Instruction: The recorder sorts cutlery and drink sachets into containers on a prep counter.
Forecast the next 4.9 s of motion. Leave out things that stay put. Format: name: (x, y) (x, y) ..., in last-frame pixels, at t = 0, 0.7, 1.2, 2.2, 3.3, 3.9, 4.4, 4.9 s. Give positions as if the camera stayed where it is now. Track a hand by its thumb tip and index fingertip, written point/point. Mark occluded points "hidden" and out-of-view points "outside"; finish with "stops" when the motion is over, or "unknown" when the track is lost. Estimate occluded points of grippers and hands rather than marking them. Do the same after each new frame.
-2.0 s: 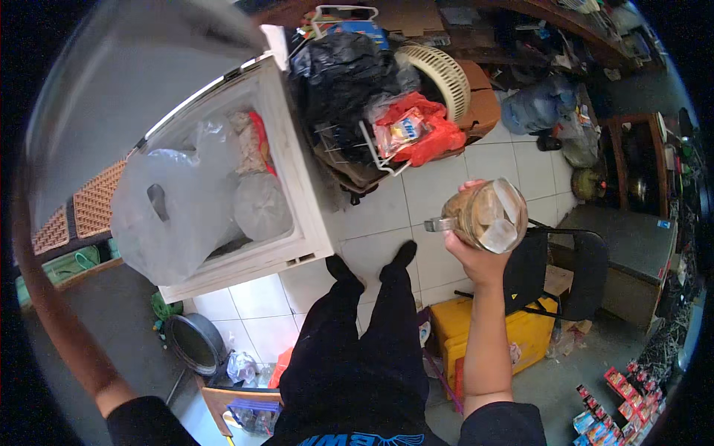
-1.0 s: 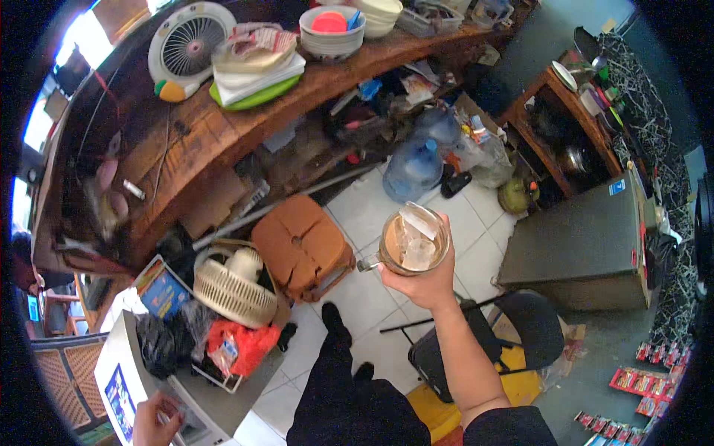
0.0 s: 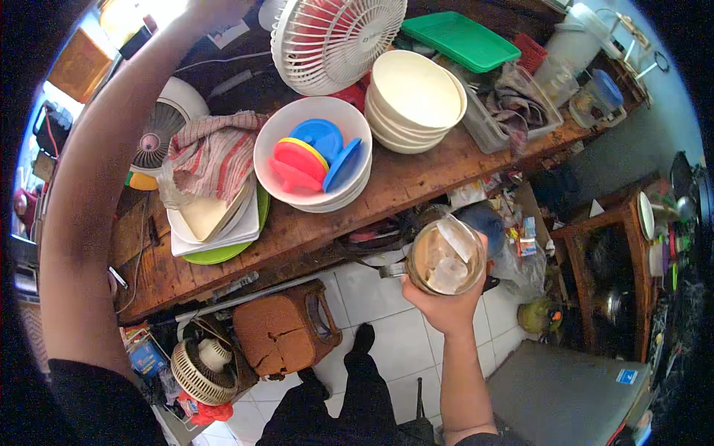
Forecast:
glass mug of iced coffee: (445, 258) (445, 242) (445, 240) hidden (443, 243) (432, 254) (390, 274) (321, 309)
yellow straw: hidden hidden hidden hidden hidden hidden (223, 267) (179, 341)
left hand: outside (257, 8)/(256, 6) (215, 13)/(207, 11) (225, 12)/(211, 8) (257, 11)/(255, 11) outside (60, 260)/(60, 233) (151, 334)/(111, 306)
right hand: (403, 281)/(450, 227) (404, 268)/(448, 213) (408, 263)/(449, 213) unknown

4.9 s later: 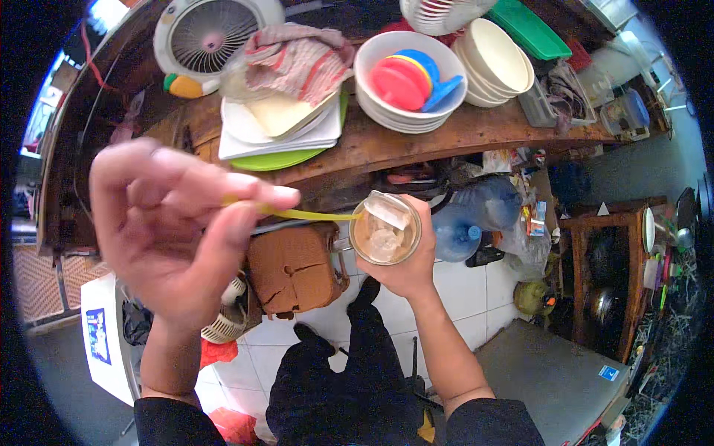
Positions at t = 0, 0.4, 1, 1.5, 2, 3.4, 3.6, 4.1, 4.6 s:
glass mug of iced coffee: (385, 229) (254, 293) (120, 319) (72, 272) (73, 235) hidden hidden hidden hidden
yellow straw: (292, 213) (215, 250) (84, 322) (44, 284) hidden hidden hidden hidden hidden
blue banknote: hidden hidden hidden hidden hidden hidden hidden (90, 265) (197, 336)
left hand: (242, 205)/(182, 159) (208, 341)/(168, 288) (137, 341)/(128, 326) (73, 284)/(75, 284) (75, 235)/(75, 239) (92, 239)/(88, 234) (93, 239)/(90, 234) (79, 261)/(79, 258) (211, 344)/(197, 337)
right hand: (355, 254)/(390, 198) (236, 314)/(249, 267) (135, 346)/(105, 296) (133, 314)/(127, 283) (168, 298)/(169, 287) (149, 257)/(150, 245) (155, 263)/(156, 252) (181, 288)/(182, 279) (244, 362)/(244, 324)

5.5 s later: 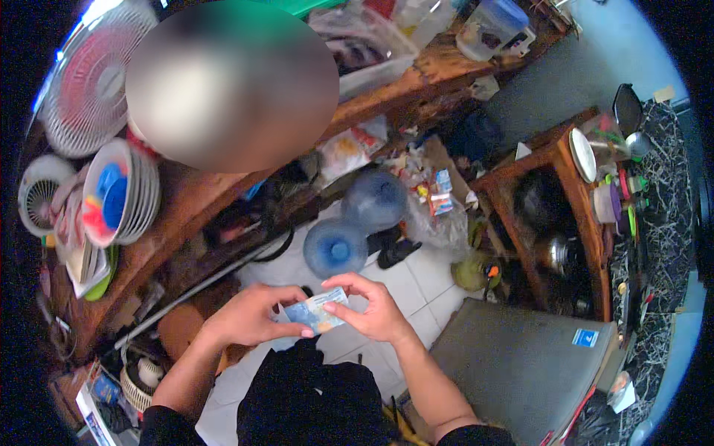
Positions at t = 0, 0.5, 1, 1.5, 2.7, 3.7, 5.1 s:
blue banknote: (316, 312) (434, 149) (472, 131) (476, 134) hidden (538, 82) (483, 99)
wooden drawer: hidden (447, 103) (444, 109) (454, 123) stops
brown patterned zip pouch: hidden hidden (494, 85) (494, 85) (504, 103) (500, 93) (478, 95)
left hand: (308, 335)/(304, 312) (397, 181)/(389, 184) (430, 159)/(426, 165) (433, 168)/(429, 172) (464, 115)/(461, 111) (463, 114)/(457, 108) (482, 150)/(464, 104)
right hand: (327, 307)/(325, 284) (431, 132)/(441, 119) (433, 136)/(437, 127) (467, 163)/(470, 155) (490, 121)/(487, 113) (500, 107)/(495, 93) (452, 128)/(447, 115)

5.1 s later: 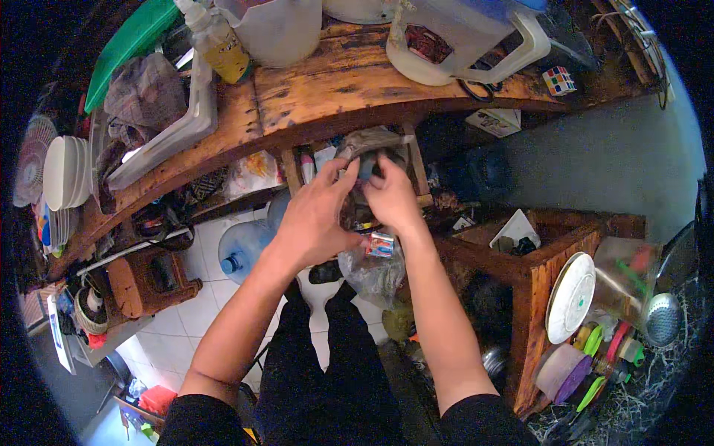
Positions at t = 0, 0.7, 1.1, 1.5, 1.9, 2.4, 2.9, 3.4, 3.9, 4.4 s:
brown patterned zip pouch: (368, 156) (364, 166) (367, 178) (363, 176) (377, 174) (368, 179) (361, 189) (330, 175) stops
left hand: (358, 243)/(356, 161) (354, 192)/(339, 166) (331, 174)/(335, 156) (338, 207)/(320, 180) (339, 225)/(329, 211) (333, 228)/(326, 211) (298, 197)/(291, 190) (172, 9)/outside outside unknown
right hand: (361, 183)/(370, 158) (375, 190)/(386, 174) (397, 195)/(413, 186) (397, 189)/(417, 176) (334, 219)/(353, 195) (349, 214)/(373, 198) (430, 169)/(453, 164) (290, 86)/(318, 57) (235, 74)/(315, 8) (228, 73)/(337, 9)

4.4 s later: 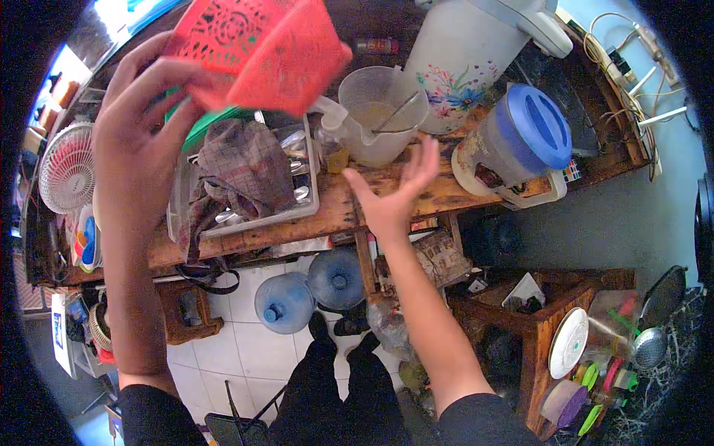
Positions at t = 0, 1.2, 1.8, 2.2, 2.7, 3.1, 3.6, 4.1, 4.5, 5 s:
red plastic basket: (262, 54) (408, 173) (408, 174) (407, 174) (406, 171) (404, 171) (409, 164) stops
spray bottle of yellow liquid: (332, 139) (327, 133) (342, 43) (345, 48) stops
clear measuring jug: (380, 114) (380, 114) (380, 114) (380, 114) (379, 102) (378, 97) (375, 84) stops
grey-brown checked cloth: (242, 169) (242, 169) (242, 169) (242, 169) (242, 169) (242, 169) (242, 169) (239, 163) (192, 96) (193, 101)
left hand: (202, 95)/(203, 74) (328, 123)/(319, 93) (344, 26)/(334, 17) (385, 113)/(361, 43) (370, 127)/(367, 49) (357, 127)/(361, 59) (299, 125)/(278, 96) (201, 150)/(202, 152) (120, 51)/(119, 35) (221, 211)/(213, 199)
right hand: (342, 173)/(431, 137) (385, 220)/(409, 154) (385, 221)/(408, 159) (385, 222)/(409, 154) (382, 220)/(403, 160) (382, 220)/(407, 159) (390, 209)/(417, 167) (254, 174)/(264, 149) outside (250, 177)/(239, 163)

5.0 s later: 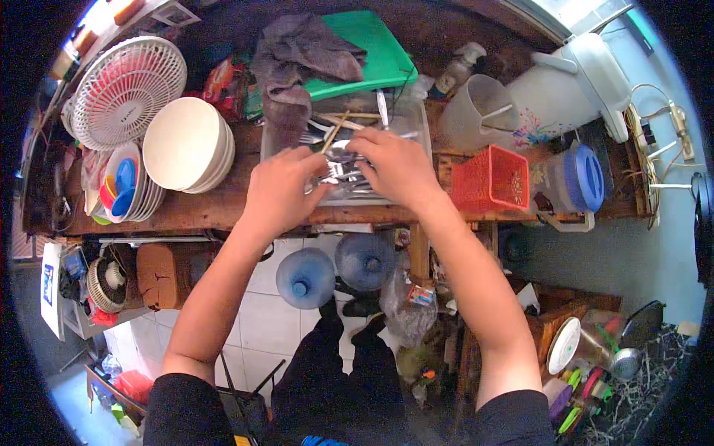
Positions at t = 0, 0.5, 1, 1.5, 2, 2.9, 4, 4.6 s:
metal spoon: hidden hidden (542, 192) (542, 194) (567, 165) (528, 150) (509, 166) (509, 166)
metal spoon: hidden hidden hidden (513, 164) (551, 164) (522, 147) (501, 164) (501, 164)
metal fork: hidden hidden hidden hidden hidden hidden (364, 118) (443, 147)
left hand: (328, 182)/(321, 168) (326, 185)/(322, 173) (300, 126)/(301, 119) (467, 184)/(461, 184) (562, 140)/(561, 128) (508, 158)/(513, 145) (293, 181)/(293, 168) (298, 152)/(299, 143)
right hand: (361, 155)/(354, 139) (423, 127)/(422, 112) (550, 188)/(542, 175) (560, 185)/(549, 169) (578, 155)/(564, 145) (526, 172)/(542, 155) (382, 130)/(381, 121) (442, 149)/(445, 139)

